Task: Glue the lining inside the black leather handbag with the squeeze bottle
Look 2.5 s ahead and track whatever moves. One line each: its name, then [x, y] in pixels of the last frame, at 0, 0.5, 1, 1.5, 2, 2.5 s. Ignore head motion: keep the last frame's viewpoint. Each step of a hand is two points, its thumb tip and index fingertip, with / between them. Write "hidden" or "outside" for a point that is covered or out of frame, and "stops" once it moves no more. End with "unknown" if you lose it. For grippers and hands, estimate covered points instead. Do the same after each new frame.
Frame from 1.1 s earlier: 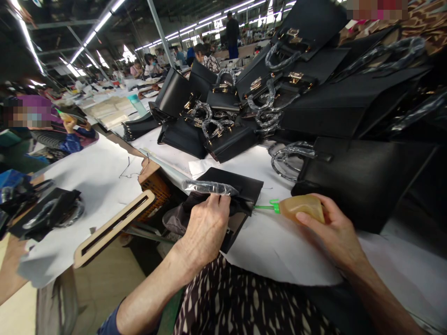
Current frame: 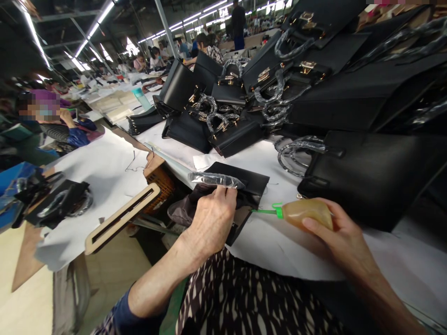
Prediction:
amber glue squeeze bottle with green nozzle: [306, 215] [304, 221] [302, 229] [301, 231] [295, 239] [296, 239]
right hand: [304, 216]/[311, 202] [301, 223]/[308, 207] [296, 231]/[304, 214] [295, 232]/[303, 215] [291, 239]/[295, 225] [293, 237]/[294, 224]

